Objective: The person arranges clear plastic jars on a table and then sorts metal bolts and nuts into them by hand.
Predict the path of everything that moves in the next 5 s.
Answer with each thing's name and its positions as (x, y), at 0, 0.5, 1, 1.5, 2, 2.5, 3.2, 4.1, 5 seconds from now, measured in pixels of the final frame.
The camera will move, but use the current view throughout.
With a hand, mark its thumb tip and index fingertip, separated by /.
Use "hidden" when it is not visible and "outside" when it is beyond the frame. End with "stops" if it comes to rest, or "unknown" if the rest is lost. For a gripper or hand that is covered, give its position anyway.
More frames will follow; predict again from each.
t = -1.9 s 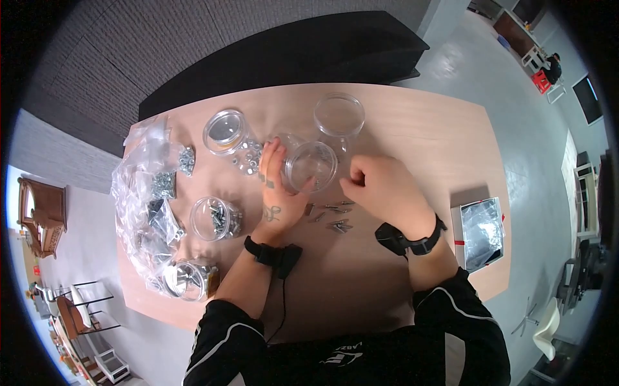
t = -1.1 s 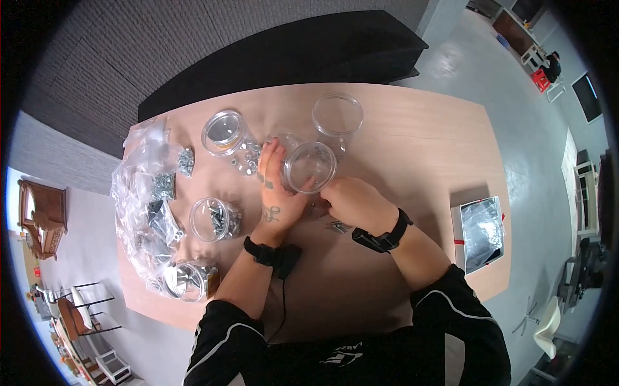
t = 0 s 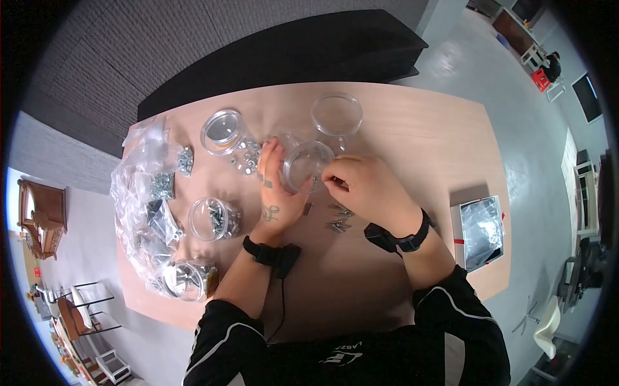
right hand: (331, 182)/(332, 177) (347, 197)/(356, 187) (333, 226)/(333, 214) (341, 204)/(339, 202) (332, 189)/(331, 182) (330, 177)/(326, 170) (321, 246)/(319, 230) (340, 231)/(339, 218) (341, 221)/(347, 198)

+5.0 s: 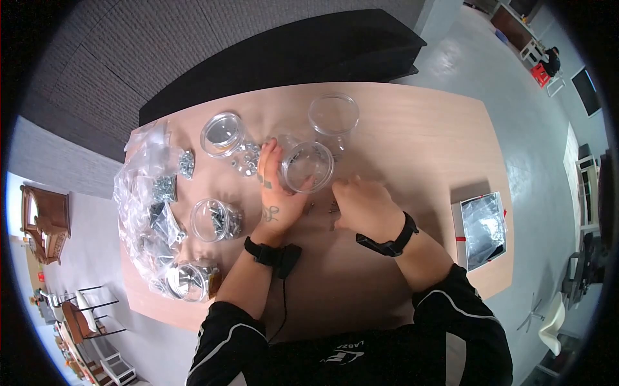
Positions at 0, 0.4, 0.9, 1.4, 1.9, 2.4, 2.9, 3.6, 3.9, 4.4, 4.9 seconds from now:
silver metal bolt: hidden hidden hidden hidden hidden (321, 190) (318, 176) hidden hidden hidden hidden
right hand: (341, 220)/(346, 197) (335, 212)/(337, 202) (336, 204)/(337, 200) (337, 198)/(337, 198) (335, 198)/(336, 196) (329, 199)/(325, 190) (327, 180)/(324, 171) (326, 172)/(326, 161) (315, 202)/(323, 189) (320, 237)/(319, 211) (325, 214)/(322, 213)

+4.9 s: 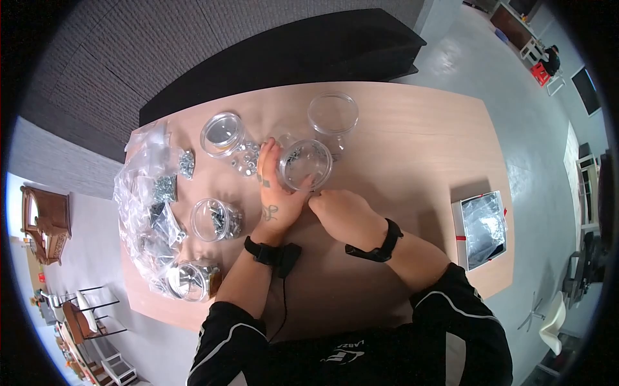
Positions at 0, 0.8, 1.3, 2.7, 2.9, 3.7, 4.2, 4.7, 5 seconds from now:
right hand: (324, 213)/(322, 212) (326, 205)/(327, 206) (327, 210)/(328, 211) (326, 183)/(319, 181) (324, 182)/(318, 180) (320, 182)/(319, 178) (318, 185)/(319, 179) (320, 232)/(313, 210) (318, 223)/(313, 204)

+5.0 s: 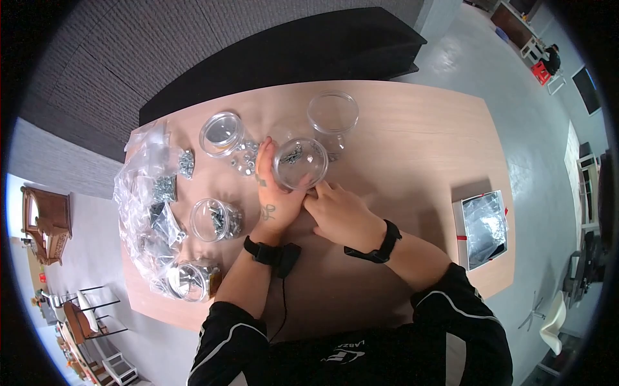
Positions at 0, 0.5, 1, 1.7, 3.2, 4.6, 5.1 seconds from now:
right hand: (318, 223)/(313, 204) (313, 214)/(309, 198) (316, 201)/(318, 203) (324, 206)/(326, 208) (325, 209)/(325, 209) (318, 229)/(318, 226) (311, 224)/(311, 219)

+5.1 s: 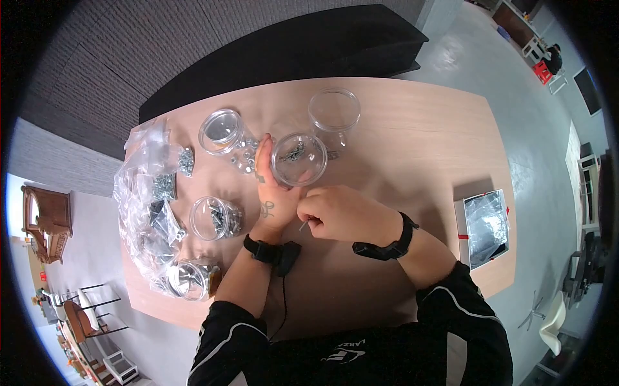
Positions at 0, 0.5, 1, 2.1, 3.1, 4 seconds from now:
silver metal bolt: (303, 225) (303, 221) (303, 217) (320, 169) (333, 155) (337, 150)
right hand: (312, 223)/(312, 218) (313, 219)/(313, 214) (314, 218)/(312, 211) (329, 172)/(328, 162) (340, 162)/(339, 147) (343, 156)/(345, 142)

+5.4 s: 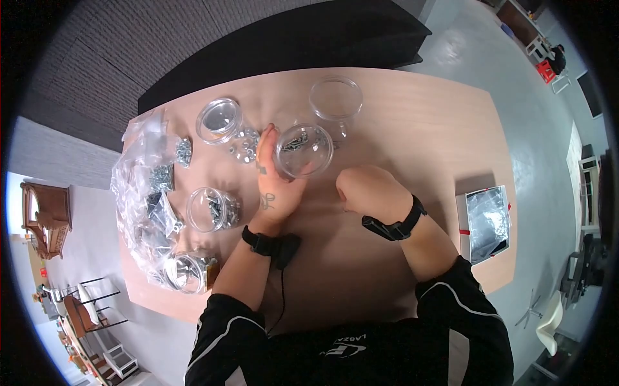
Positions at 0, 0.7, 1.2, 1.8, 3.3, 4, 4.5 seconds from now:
clear plastic jar: (302, 149) (302, 149) (301, 149) (300, 149) (288, 121) (282, 112) (282, 112)
left hand: (309, 164)/(273, 130) (310, 164)/(269, 129) (310, 165)/(271, 130) (308, 167)/(269, 130) (296, 155)/(251, 130) (294, 154)/(255, 129) (294, 156)/(256, 129)
right hand: (350, 200)/(350, 195) (335, 198)/(336, 194) (322, 181)/(326, 174) (318, 177)/(320, 173) (318, 171)/(322, 167) (321, 168)/(324, 161) (343, 122)/(364, 96)

